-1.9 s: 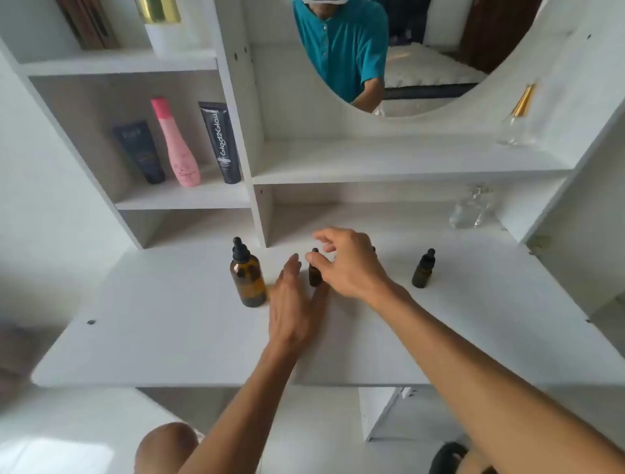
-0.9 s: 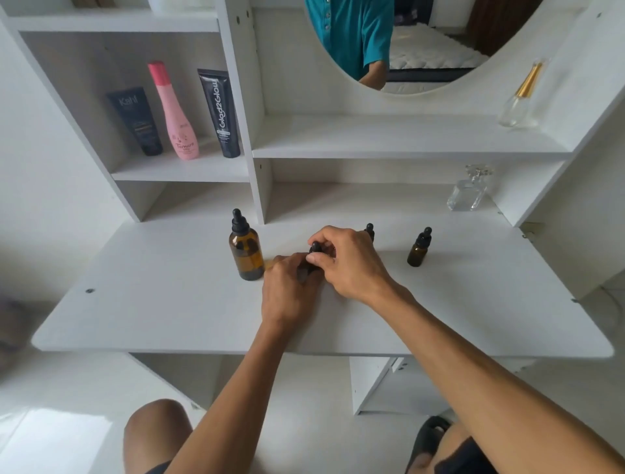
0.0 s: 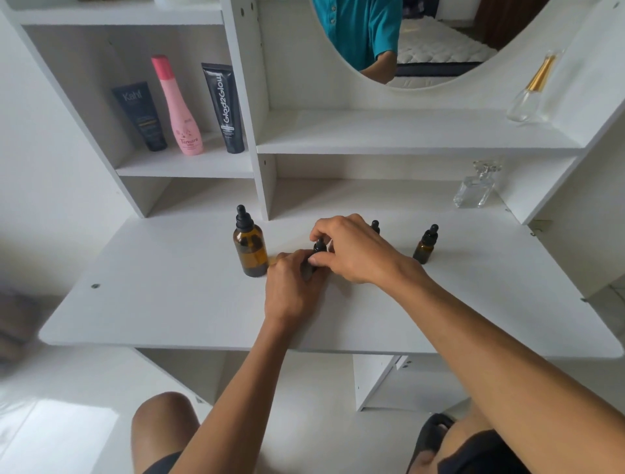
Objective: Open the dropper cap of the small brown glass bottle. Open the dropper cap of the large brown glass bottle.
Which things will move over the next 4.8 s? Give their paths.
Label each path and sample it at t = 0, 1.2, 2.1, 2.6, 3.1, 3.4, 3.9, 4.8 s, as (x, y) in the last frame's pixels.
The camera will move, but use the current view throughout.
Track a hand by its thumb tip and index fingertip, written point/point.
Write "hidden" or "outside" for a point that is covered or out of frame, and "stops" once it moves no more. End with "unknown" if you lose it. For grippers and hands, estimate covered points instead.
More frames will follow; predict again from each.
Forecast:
small black dropper cap: (319, 246) (364, 266) stops
left hand: (324, 265)/(319, 270) (327, 269)/(318, 259) (321, 289)/(300, 278) (271, 247)/(242, 228) (264, 249)/(252, 237) (266, 251)/(254, 239) (267, 250)/(254, 233) (266, 252)/(256, 239)
right hand: (311, 255)/(311, 237) (354, 264)/(361, 257) (349, 271)/(371, 258) (228, 226)/(245, 199) (234, 226)/(240, 214) (231, 228)/(243, 214) (244, 231)/(239, 205) (229, 234)/(240, 212)

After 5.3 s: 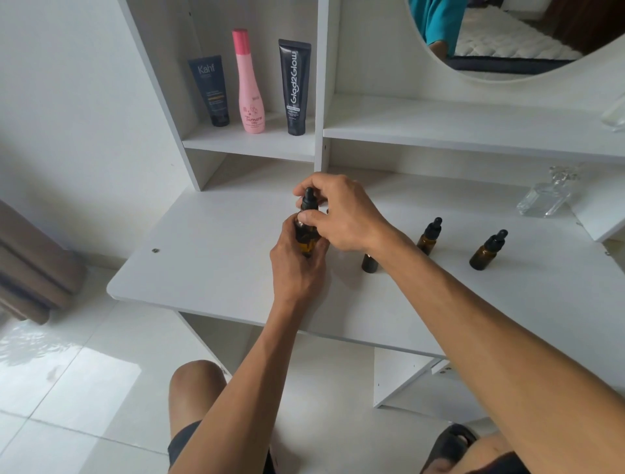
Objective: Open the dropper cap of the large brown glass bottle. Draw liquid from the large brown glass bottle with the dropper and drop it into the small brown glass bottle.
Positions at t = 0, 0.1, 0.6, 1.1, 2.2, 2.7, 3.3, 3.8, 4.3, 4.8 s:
large black dropper cap with long glass pipette: (310, 200) (309, 200) (309, 199) (320, 154) (309, 198) (315, 166) (403, 144) (417, 185) (406, 192) (402, 195)
right hand: (302, 215)/(296, 192) (302, 216)/(296, 190) (297, 215)/(302, 197) (309, 171)/(311, 145) (301, 177)/(306, 188) (310, 141)/(312, 147) (411, 113)/(400, 127) (421, 157)/(415, 169) (411, 163)/(405, 175) (402, 168)/(398, 182)

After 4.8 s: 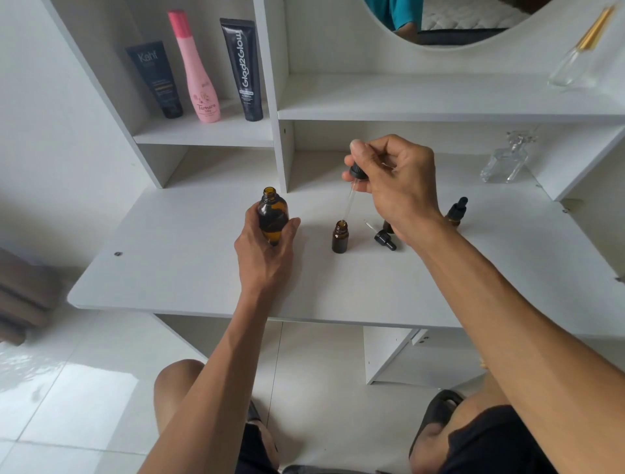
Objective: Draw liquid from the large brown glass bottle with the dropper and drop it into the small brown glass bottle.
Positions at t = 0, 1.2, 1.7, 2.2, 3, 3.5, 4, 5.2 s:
large black dropper cap with long glass pipette: (359, 171) (352, 159) (287, 110) (264, 128) (265, 177) (266, 185) (275, 135) (373, 162)
right hand: (355, 143)/(353, 158) (348, 129)/(349, 143) (281, 75)/(277, 90) (254, 95)/(252, 106) (255, 151)/(259, 171) (255, 160)/(259, 178) (271, 105)/(268, 117) (378, 129)/(370, 142)

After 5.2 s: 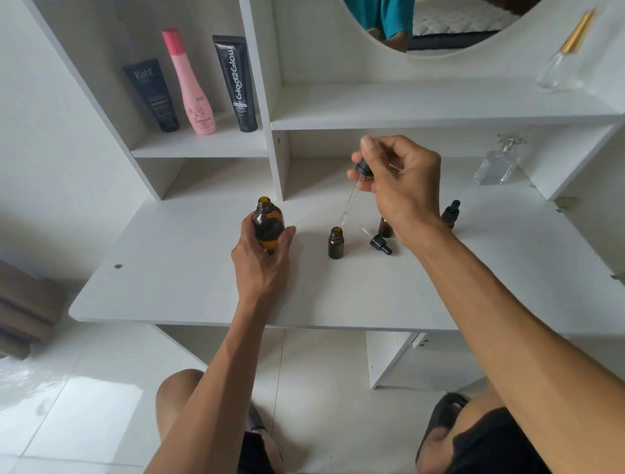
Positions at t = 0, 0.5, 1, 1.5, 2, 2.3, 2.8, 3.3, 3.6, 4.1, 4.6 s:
large black dropper cap with long glass pipette: (364, 169) (350, 177) (344, 179) (342, 178) (342, 179) (340, 156) (266, 128) (256, 140) (258, 160) (259, 189) (259, 193)
right hand: (367, 138)/(360, 150) (349, 148)/(346, 160) (339, 151)/(341, 165) (338, 147)/(339, 164) (335, 148)/(338, 166) (337, 125)/(334, 139) (262, 94)/(255, 106) (250, 108)/(244, 124) (249, 131)/(249, 149) (251, 165)/(253, 179) (250, 169)/(251, 181)

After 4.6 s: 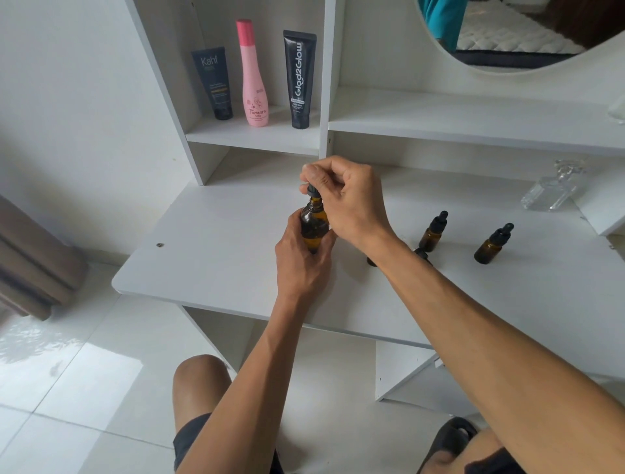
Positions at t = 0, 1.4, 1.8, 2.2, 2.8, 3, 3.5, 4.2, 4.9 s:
large black dropper cap with long glass pipette: (313, 191) (422, 153) (423, 181) (411, 187) (401, 192) (398, 192) (398, 189) (402, 165) (325, 152)
right hand: (309, 166)/(307, 178) (431, 120)/(423, 131) (431, 152)/(422, 164) (416, 160)/(412, 170) (400, 164)/(400, 179) (394, 162)/(396, 179) (391, 155)/(395, 174) (401, 133)/(401, 149) (319, 122)/(322, 136)

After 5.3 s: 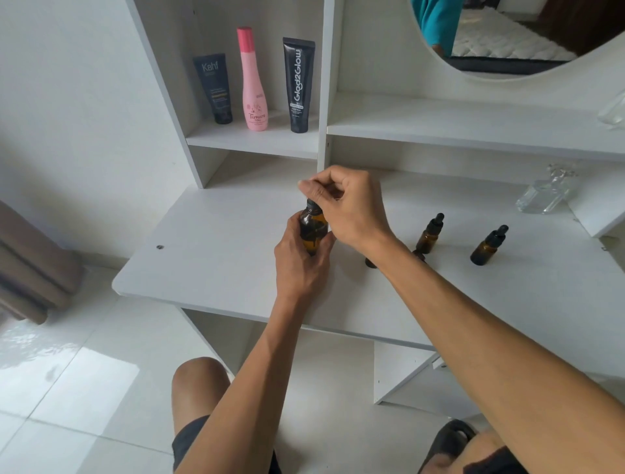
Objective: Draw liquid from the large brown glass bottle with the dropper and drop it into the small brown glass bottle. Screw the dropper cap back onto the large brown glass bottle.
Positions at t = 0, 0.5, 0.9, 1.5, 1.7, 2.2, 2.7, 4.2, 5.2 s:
small black dropper cap: (419, 256) (419, 256) (419, 256) (419, 256) (421, 257) (425, 242) (420, 232) (383, 237) (383, 238)
left hand: (329, 234)/(313, 217) (327, 234)/(314, 216) (333, 236)/(295, 205) (392, 249)/(359, 221) (394, 256)/(366, 228) (387, 257)/(372, 241) (385, 257)/(375, 247) stops
right hand: (302, 182)/(309, 190) (299, 185)/(311, 191) (351, 163)/(354, 173) (425, 250)/(434, 244) (410, 256)/(423, 247) (408, 245)/(418, 234) (401, 238)/(402, 226) (381, 241)/(374, 224) (379, 241)/(374, 226)

